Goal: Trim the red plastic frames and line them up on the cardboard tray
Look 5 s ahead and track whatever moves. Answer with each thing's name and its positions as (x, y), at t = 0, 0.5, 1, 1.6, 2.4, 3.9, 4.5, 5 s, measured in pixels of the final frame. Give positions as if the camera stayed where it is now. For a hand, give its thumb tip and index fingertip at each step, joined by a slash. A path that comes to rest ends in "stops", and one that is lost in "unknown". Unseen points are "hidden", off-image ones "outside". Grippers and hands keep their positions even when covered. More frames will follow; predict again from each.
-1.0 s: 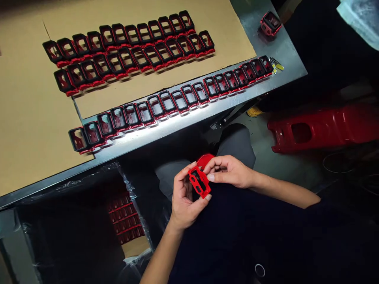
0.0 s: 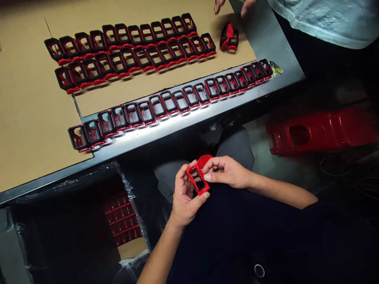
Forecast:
left hand: (208, 193)/(189, 166) (209, 192)/(191, 166) (205, 190)/(190, 166) (205, 192)/(185, 166) (208, 193)/(190, 168) (207, 194)/(190, 166) (186, 172)/(204, 186) (186, 167)/(206, 178)
right hand: (203, 180)/(203, 176) (204, 179)/(203, 176) (201, 179)/(203, 176) (202, 180)/(201, 183) (202, 181)/(205, 183) (204, 182)/(205, 184) (203, 186)/(198, 179) (201, 183)/(200, 178)

